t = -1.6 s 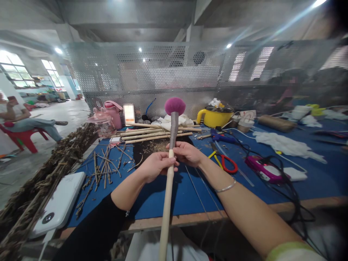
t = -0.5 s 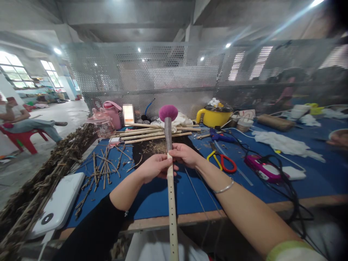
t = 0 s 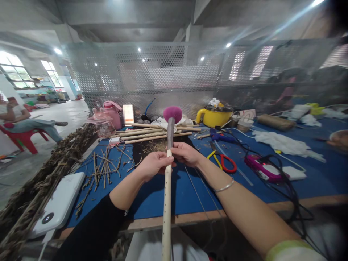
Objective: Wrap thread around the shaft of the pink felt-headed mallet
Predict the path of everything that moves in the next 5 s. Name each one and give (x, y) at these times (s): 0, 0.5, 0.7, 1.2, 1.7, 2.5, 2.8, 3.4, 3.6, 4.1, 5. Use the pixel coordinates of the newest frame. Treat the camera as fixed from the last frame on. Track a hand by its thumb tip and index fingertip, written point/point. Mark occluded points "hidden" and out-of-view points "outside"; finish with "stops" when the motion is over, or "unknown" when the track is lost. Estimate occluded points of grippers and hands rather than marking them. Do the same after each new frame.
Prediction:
left hand: (176, 158)/(173, 162) (177, 158)/(172, 159) (175, 157)/(167, 160) (175, 156)/(172, 159) (175, 155)/(171, 157) (173, 151)/(175, 159) (172, 156)/(166, 160) (172, 151)/(175, 159) (172, 155)/(170, 162) (172, 152)/(172, 162) (173, 152)/(173, 161)

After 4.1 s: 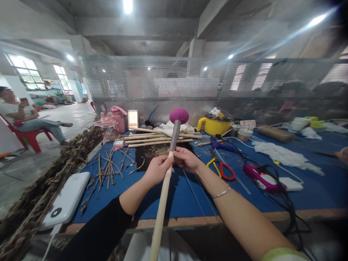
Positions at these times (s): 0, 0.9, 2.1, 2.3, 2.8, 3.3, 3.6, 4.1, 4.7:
left hand: (173, 157)/(173, 167) (174, 157)/(174, 165) (176, 164)/(170, 167) (176, 165)/(168, 168) (175, 163)/(171, 169) (175, 164)/(172, 168) (175, 166)/(174, 171) stops
right hand: (173, 153)/(171, 154) (172, 154)/(172, 156) (168, 158)/(171, 160) (168, 157)/(171, 159) (169, 157)/(172, 159) (170, 155)/(170, 156) (168, 159)/(170, 159) stops

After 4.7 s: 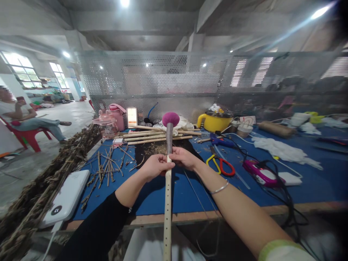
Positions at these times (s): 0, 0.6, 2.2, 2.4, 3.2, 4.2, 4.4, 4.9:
pink felt-headed wooden mallet: (169, 175) (165, 176) (166, 157) (167, 156) (137, 148) (141, 134) (143, 133) (140, 133)
gray thread: (191, 185) (191, 186) hidden hidden (194, 156) (150, 152) (156, 181) (183, 115)
crumpled white cloth: (182, 125) (182, 125) (182, 125) (182, 125) (169, 121) (177, 123) stops
left hand: (176, 164)/(169, 165) (170, 154)/(171, 161) (169, 150)/(173, 158) (168, 151)/(174, 159) (138, 133)/(143, 138) (143, 133)/(148, 142) (144, 133)/(149, 143) (140, 131)/(146, 141)

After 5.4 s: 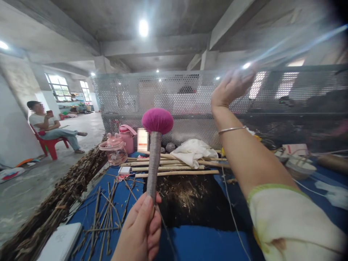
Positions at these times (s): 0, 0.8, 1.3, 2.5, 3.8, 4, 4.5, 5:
pink felt-headed wooden mallet: (151, 191) (155, 244) outside (180, 238) (195, 248) (195, 249) (201, 257) (195, 250)
gray thread: (226, 185) outside outside outside outside outside outside outside
left hand: (152, 193)/(160, 200) (168, 209)/(171, 211) (182, 260)/(184, 255) (196, 207)/(192, 214) (212, 235)/(197, 220) (209, 231)/(196, 223) (210, 236)/(201, 222) (207, 233)/(195, 215)

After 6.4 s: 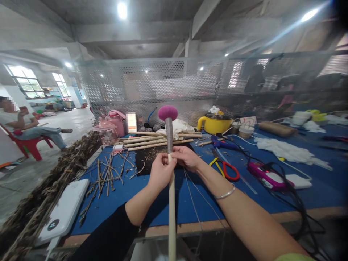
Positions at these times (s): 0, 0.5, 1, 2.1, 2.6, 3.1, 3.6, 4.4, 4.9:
pink felt-headed wooden mallet: (171, 174) (172, 173) (174, 173) (164, 173) (172, 173) (166, 173) (164, 179) (164, 178) (154, 173)
gray thread: (190, 191) (190, 190) (194, 190) (192, 191) (190, 190) (190, 190) (189, 193) (190, 193) (198, 182)
left hand: (175, 158)/(172, 159) (176, 161)/(176, 164) (181, 163)/(174, 164) (175, 163)/(170, 164) (175, 163)/(178, 164) (173, 157)/(172, 162) unknown
right hand: (171, 154)/(170, 154) (172, 154)/(170, 155) (172, 154)/(173, 155) (172, 153)/(173, 154) (173, 153)/(170, 155) (171, 153)/(168, 154) (166, 156)/(167, 159) (166, 160)/(168, 163) (181, 148)/(179, 149)

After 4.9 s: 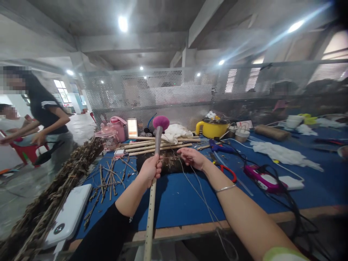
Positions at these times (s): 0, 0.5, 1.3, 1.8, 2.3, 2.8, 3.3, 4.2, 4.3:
pink felt-headed wooden mallet: (154, 177) (156, 177) (158, 177) (154, 178) (152, 181) (155, 178) (158, 176) (168, 175) (168, 176)
gray thread: (197, 185) (191, 182) (205, 203) (204, 202) (186, 200) (173, 198) (181, 194) (189, 192) (189, 192)
left hand: (160, 153)/(162, 158) (162, 156)/(163, 162) (165, 158)/(166, 165) (163, 156)/(164, 162) (161, 157)/(162, 163) (163, 160)/(164, 166) (155, 151)/(165, 158) (174, 162)/(168, 160) (175, 164)/(170, 165)
right hand: (180, 152)/(178, 153) (177, 152)/(178, 150) (169, 164)/(167, 151) (179, 182)/(175, 181) unknown

